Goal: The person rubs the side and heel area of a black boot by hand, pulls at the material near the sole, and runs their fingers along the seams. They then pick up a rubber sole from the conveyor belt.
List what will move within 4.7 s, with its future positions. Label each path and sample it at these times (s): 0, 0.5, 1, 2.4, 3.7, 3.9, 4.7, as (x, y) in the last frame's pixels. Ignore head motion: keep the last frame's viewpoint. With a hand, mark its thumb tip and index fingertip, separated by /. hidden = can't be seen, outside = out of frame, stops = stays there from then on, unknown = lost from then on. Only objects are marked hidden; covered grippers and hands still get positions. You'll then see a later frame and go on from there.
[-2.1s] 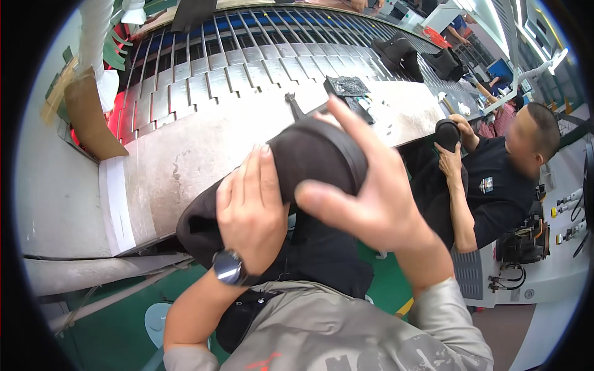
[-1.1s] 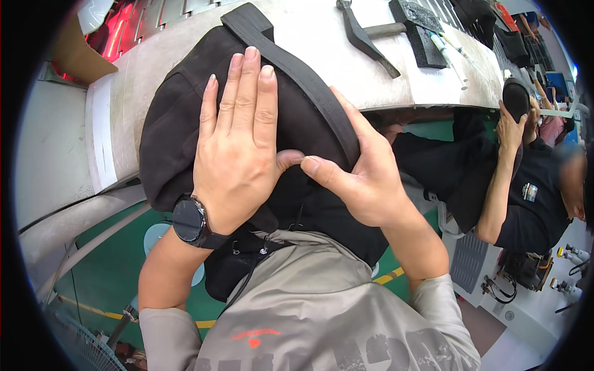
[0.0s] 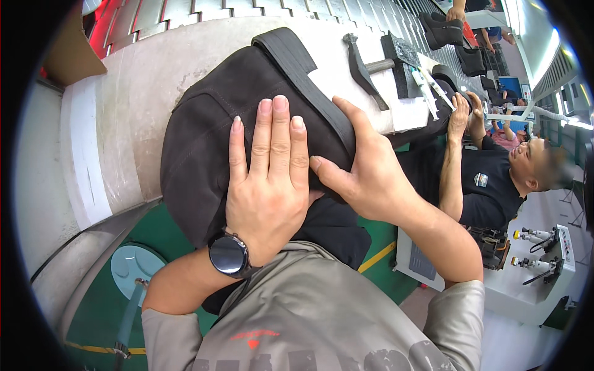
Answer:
black suede boot with sole: (255, 121) (252, 145) (313, 70) (348, 69) (470, 121) (436, 181) (387, 224)
left hand: (307, 187)/(296, 111) (249, 114)/(234, 99) (412, 51)/outside (377, 36)/outside (409, 169)/(463, 72) (364, 246)/(372, 136) (347, 257)/(358, 190)
right hand: (319, 158)/(341, 98) (309, 184)/(327, 123) outside outside (511, 133)/(492, 57) (490, 214)/(474, 99) (445, 242)/(435, 231)

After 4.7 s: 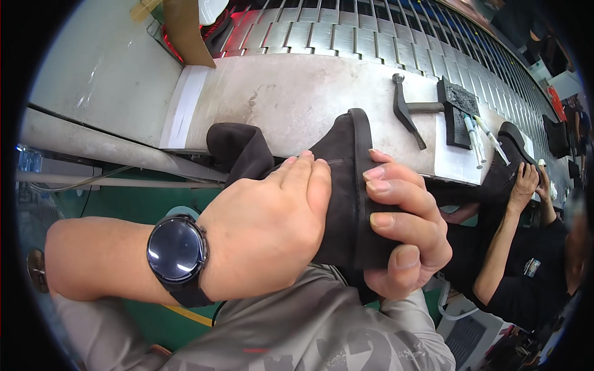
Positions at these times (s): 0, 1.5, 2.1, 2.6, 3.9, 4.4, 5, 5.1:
black suede boot with sole: (325, 190) (317, 145) (319, 142) (321, 142) (336, 146) (347, 132) (337, 156) (336, 157)
left hand: (300, 227)/(316, 159) (332, 185)/(339, 144) (342, 177)/(359, 159) (335, 191)/(351, 155) (366, 139)/(334, 109) (365, 152)/(335, 123) (367, 115)/(349, 111) (362, 117)/(353, 108)
right hand: (395, 247)/(370, 213) (381, 162)/(381, 141) (384, 165)/(384, 146) (356, 138)/(373, 146) (379, 67)/(372, 74) (334, 45)/(341, 62) (372, 142)/(374, 145) (374, 143)/(373, 144)

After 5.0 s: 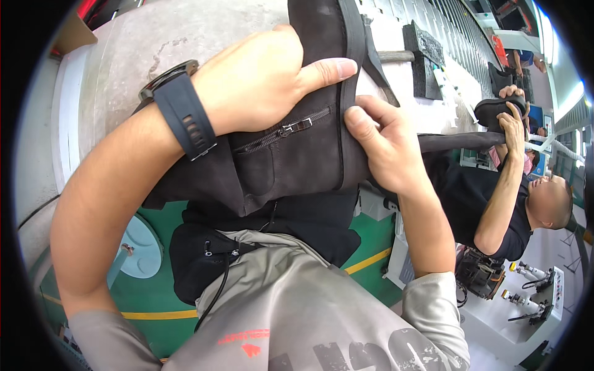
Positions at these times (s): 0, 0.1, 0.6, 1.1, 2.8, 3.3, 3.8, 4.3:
black suede boot with sole: (288, 130) (288, 132) (291, 134) (348, 90) (285, 114) (273, 108) (252, 103) (284, 96)
left hand: (334, 71)/(296, 61) (325, 73)/(302, 56) (327, 74)/(299, 51) (292, 131)/(350, 33) (333, 171)/(349, 73) (367, 203)/(340, 90) (224, 266)/(182, 183) (238, 145)/(170, 14)
right hand: (342, 109)/(336, 106) (346, 112)/(335, 107) (338, 105)/(343, 110) (425, 74)/(382, 38) (417, 76)/(339, 60) (359, 109)/(350, 82) (342, 20)/(335, 19) (484, 143)/outside

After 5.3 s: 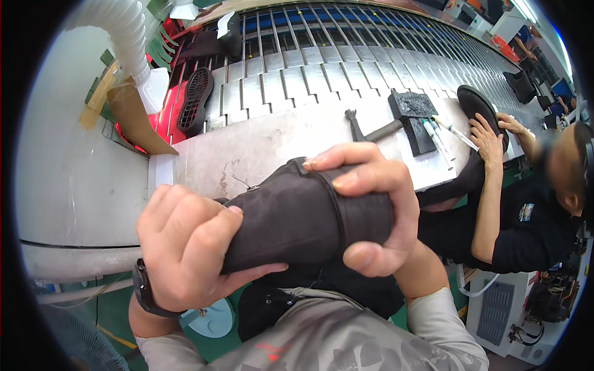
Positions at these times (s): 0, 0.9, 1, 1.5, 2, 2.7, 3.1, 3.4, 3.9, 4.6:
black suede boot with sole: (292, 218) (317, 232) (334, 238) (382, 210) (351, 256) (347, 260) (353, 257) (342, 233) (297, 232) (306, 63)
left hand: (276, 259)/(236, 213) (304, 278)/(286, 158) (324, 293)/(326, 175) (392, 315)/(400, 306) (316, 208)/(288, 132) (313, 185)/(313, 153) (314, 182)/(293, 138) (269, 153)/(273, 140) (278, 155)/(283, 135) (241, 115)/(257, 119)
right hand: (342, 273)/(339, 174) (319, 283)/(381, 205) (333, 284)/(391, 210) (354, 271)/(356, 241) (322, 264)/(349, 238) (313, 273)/(350, 234) (320, 273)/(346, 237) (330, 275)/(333, 231) (274, 282)/(254, 252) (281, 29)/(285, 25)

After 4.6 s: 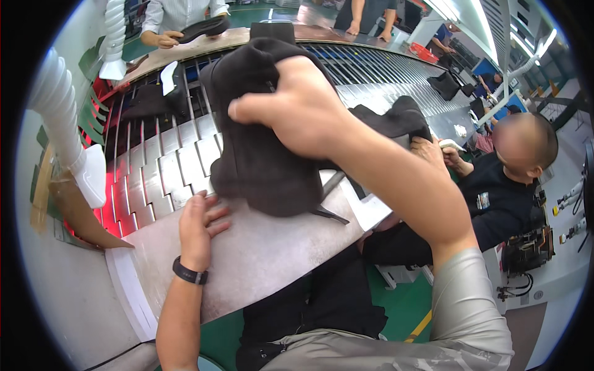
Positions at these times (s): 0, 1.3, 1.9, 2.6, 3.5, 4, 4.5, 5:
black suede boot with sole: (265, 139) (284, 106) stops
black rubber sole: hidden hidden (187, 154) (210, 210) stops
black suede boot upper without sole: (158, 97) hidden hidden hidden (112, 124) (130, 97) (194, 83) (293, 331)
left hand: (195, 192)/(208, 190) (98, 174)/(87, 176) (176, 179)/(159, 149) (187, 174)/(163, 161) (104, 140)/(95, 133) (108, 126)/(106, 112) (147, 106)/(105, 85) (311, 357)/(273, 317)
right hand: (241, 107)/(241, 98) (305, 217)/(300, 192) (301, 234)/(299, 216) (301, 232)/(302, 220) (298, 244)/(300, 235) (289, 236)/(296, 230) (331, 286)/(334, 277) (320, 315)/(317, 285)

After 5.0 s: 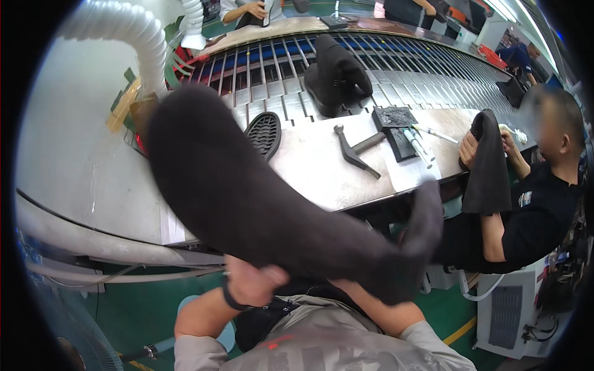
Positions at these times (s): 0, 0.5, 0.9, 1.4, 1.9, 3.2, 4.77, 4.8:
black rubber sole: (263, 137) (260, 160) (245, 112) (299, 220) (298, 218) (273, 242) (299, 218) (299, 220)
black suede boot upper without sole: (274, 213) (377, 256) (369, 255) (370, 250) (377, 246) (381, 250) (328, 282) (329, 282)
left hand: (288, 271)/(272, 219) (276, 112)/(265, 97) (220, 59)/(225, 52) (301, 255)/(307, 240) (332, 256)/(327, 252) (228, 201)/(268, 211) (242, 177)/(316, 186) (242, 179)/(318, 190)
right hand: (329, 263)/(334, 231) (376, 234)/(355, 237) (373, 238)/(366, 233) (365, 245)/(373, 226) (361, 247)/(363, 236) (392, 233)/(358, 238) (305, 276)/(307, 246) (304, 277)/(306, 246)

